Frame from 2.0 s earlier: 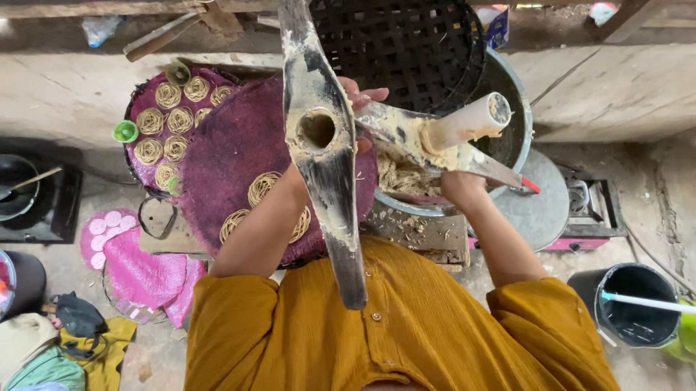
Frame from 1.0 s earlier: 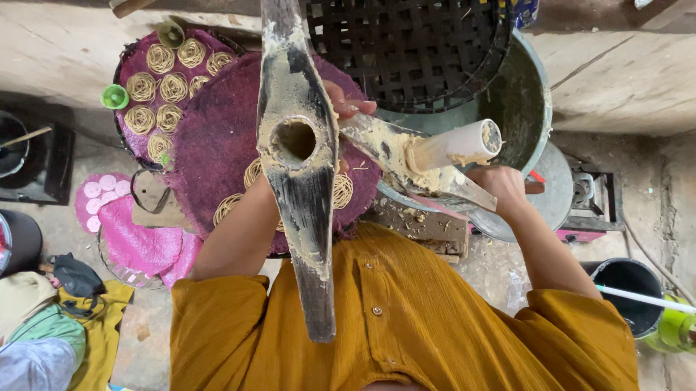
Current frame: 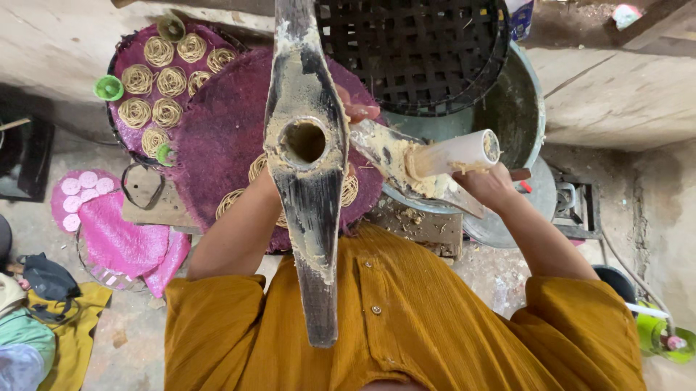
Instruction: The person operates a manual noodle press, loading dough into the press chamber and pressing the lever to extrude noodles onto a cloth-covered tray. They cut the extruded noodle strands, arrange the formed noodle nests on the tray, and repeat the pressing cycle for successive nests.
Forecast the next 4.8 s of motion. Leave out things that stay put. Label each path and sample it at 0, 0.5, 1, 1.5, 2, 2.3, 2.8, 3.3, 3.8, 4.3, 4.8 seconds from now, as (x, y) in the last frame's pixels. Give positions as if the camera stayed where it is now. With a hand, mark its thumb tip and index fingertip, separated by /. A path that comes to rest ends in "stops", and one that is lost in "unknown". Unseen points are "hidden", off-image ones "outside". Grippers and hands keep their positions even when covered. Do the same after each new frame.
wooden noodle press half with dough chamber: (304, 141) (328, 139) (404, 125) (412, 113) (400, 86) (401, 86) (375, 75) (269, 67) (341, 135) (353, 135) (356, 127)
wooden noodle press half with white plunger: (418, 165) (374, 183) (422, 173) (400, 157) (430, 140) (426, 151) (410, 153) (365, 136) (441, 114) (440, 97) (398, 113)
dough spatula with brown wooden handle: (484, 179) (513, 160) (505, 135) (516, 151) (500, 141) (473, 144) (480, 160) (450, 159) (437, 187) stops
left hand: (326, 142)/(345, 108) (348, 171)/(350, 137) (401, 153)/(405, 116) (406, 121)/(399, 105) (409, 104)/(402, 84) (407, 95)/(400, 85) (382, 75)/(378, 63) (314, 93)/(311, 57) (350, 154)/(363, 113) (359, 146)/(363, 117) (364, 147)/(358, 122)
right hand: (453, 174)/(454, 161) (534, 167)/(528, 158) (517, 141)/(512, 119) (498, 145)/(476, 122) (501, 141)/(517, 123) (475, 146)/(488, 132) (487, 162)/(496, 143) (421, 155)/(428, 147) (486, 115)/(418, 109) (449, 124)/(426, 81) (391, 177)/(421, 106)

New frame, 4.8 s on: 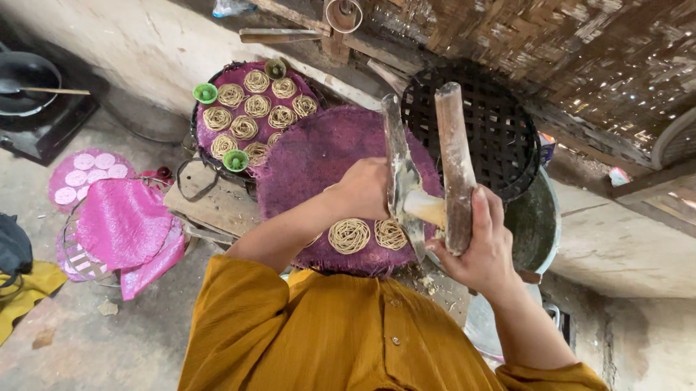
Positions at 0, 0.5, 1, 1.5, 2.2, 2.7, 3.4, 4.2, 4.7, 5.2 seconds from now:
wooden noodle press half with dough chamber: (403, 191) (413, 194) (423, 198) (414, 193) (394, 186) (411, 196) (438, 202) (416, 195) (437, 205) (448, 186)
wooden noodle press half with white plunger: (456, 190) (460, 187) (459, 181) (446, 181) (418, 178) (434, 191) (461, 196) (439, 192) (464, 206) (482, 181)
left hand: (405, 210)/(406, 188) (411, 221)/(441, 167) (392, 73)/(421, 60) (348, 68)/(378, 88) (311, 56)/(342, 82) (348, 67)/(392, 86) (381, 68)/(431, 69) (351, 60)/(401, 64) (389, 76)/(439, 76) (357, 66)/(411, 64)
right hand: (429, 242)/(482, 190) (472, 269)/(443, 211) (506, 234)/(449, 218) (485, 230)/(456, 223) (454, 239)/(441, 220) (464, 245)/(449, 225) (489, 235)/(469, 237) (461, 241)/(455, 231) (495, 263)/(478, 244) (525, 252)/(480, 237)

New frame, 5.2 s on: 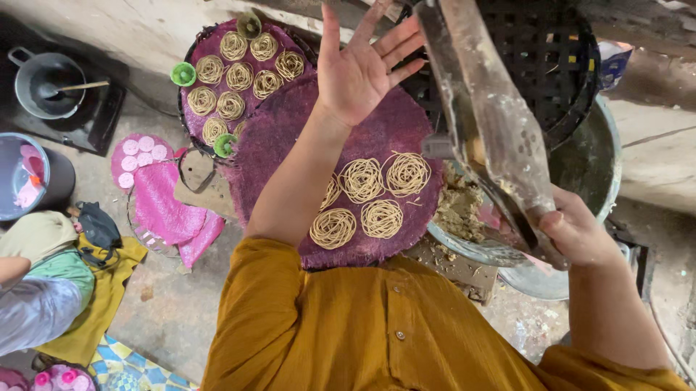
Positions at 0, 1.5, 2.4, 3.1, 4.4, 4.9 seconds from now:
wooden noodle press half with dough chamber: (462, 141) (398, 94) (428, 96) (269, 208) (269, 213) (268, 216)
wooden noodle press half with white plunger: (506, 130) (417, 82) (443, 83) (251, 197) (247, 199) (247, 202)
left hand: (322, 14)/outside outside outside (266, 178)/(277, 158) (260, 183)/(281, 175) (253, 183)/(279, 175)
right hand: (554, 220)/(505, 195) (461, 130)/(463, 99) (473, 136)/(469, 111) (436, 154)/(438, 133) (438, 158)/(429, 158) (420, 179)/(426, 169)

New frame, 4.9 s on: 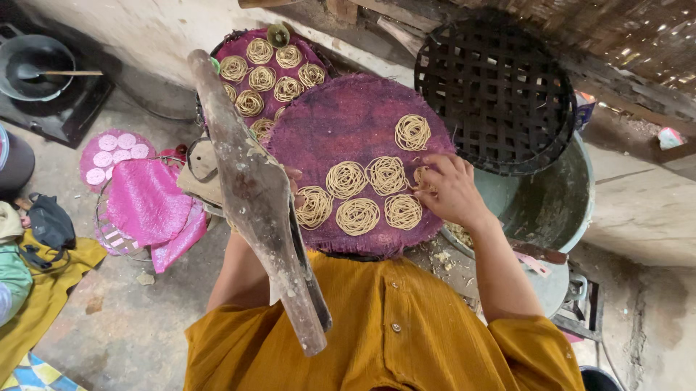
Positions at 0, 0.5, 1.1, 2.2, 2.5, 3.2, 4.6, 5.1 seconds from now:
wooden noodle press half with dough chamber: (274, 212) (278, 208) (275, 208) (463, 163) (497, 192) (456, 175) (345, 139) (361, 150)
wooden noodle press half with white plunger: (256, 195) (259, 191) (255, 193) (486, 167) (513, 211) (605, 230) (445, 176) (452, 195)
dough spatula with brown wooden handle: (515, 247) (515, 247) (515, 247) (515, 247) (515, 247) (515, 247) (491, 240) (488, 242)
coiled noodle nest: (424, 180) (422, 184) (428, 199) hidden hidden hidden hidden hidden
left hand: (265, 176)/(290, 174) (281, 181)/(295, 174) (279, 188)/(291, 183) (445, 177)/(441, 166) (467, 200)/(469, 197) (454, 187)/(485, 135) (383, 172)/(394, 125) (412, 183)/(427, 143)
right hand: (419, 193)/(425, 184) (430, 186)/(431, 179) (436, 207)/(431, 201) (497, 202)/(478, 189) (499, 209)/(521, 195) outside (471, 225)/(469, 221) (457, 229)/(457, 229)

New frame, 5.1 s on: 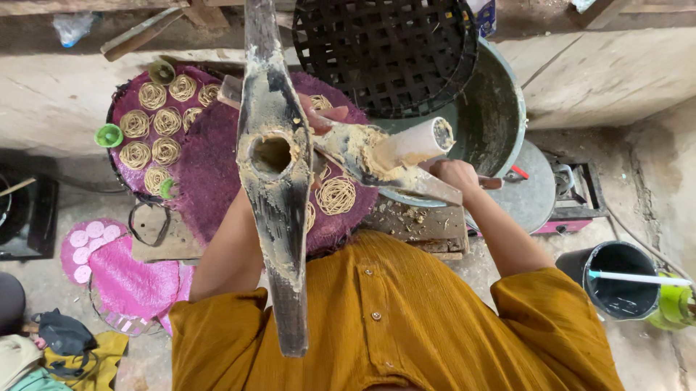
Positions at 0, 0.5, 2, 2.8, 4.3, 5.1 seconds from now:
wooden noodle press half with dough chamber: (272, 154) (348, 139) (410, 129) (416, 121) (397, 98) (389, 99)
wooden noodle press half with white plunger: (378, 155) (377, 174) (401, 163) (404, 155) (422, 148) (409, 163)
dough spatula with brown wooden handle: (455, 176) (505, 151) (506, 114) (556, 103) (490, 117) (477, 132)
left hand: (337, 162)/(331, 118) (365, 164)/(364, 135) (408, 144)/(402, 128) (416, 140)/(412, 116) (403, 117)/(393, 96) (401, 114)/(399, 91)
right hand: (426, 176)/(427, 175) (512, 165)/(507, 153) (455, 133)/(447, 111) (525, 117)/(535, 106) (484, 120)/(494, 112) (473, 137)/(478, 129)

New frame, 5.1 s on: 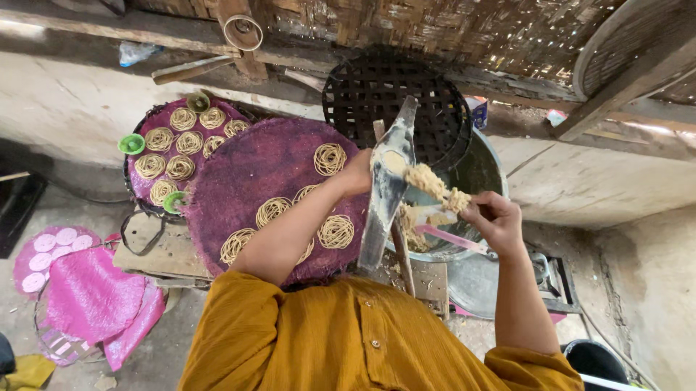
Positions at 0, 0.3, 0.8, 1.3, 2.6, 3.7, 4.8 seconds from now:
wooden noodle press half with dough chamber: (391, 163) (339, 145) (345, 154) (357, 214) (394, 177) (377, 176) (378, 177)
wooden noodle press half with white plunger: (401, 223) (380, 206) (401, 214) (431, 207) (439, 164) (403, 169) (394, 174)
dough spatula with brown wooden handle: (465, 205) (486, 206) (456, 239) (456, 239) hidden hidden hidden
left hand: (401, 177)/(401, 158) (363, 174)/(382, 151) (378, 172)/(390, 134) (361, 224)/(374, 203) (358, 137)/(387, 82) (288, 69)/(335, 49) (302, 70)/(346, 58)
right hand: (462, 209)/(467, 203) (481, 206)/(489, 201) (442, 213)/(394, 213) (456, 199)/(419, 195) (476, 222)/(424, 198) (454, 214)/(443, 217) (424, 218)/(426, 206)

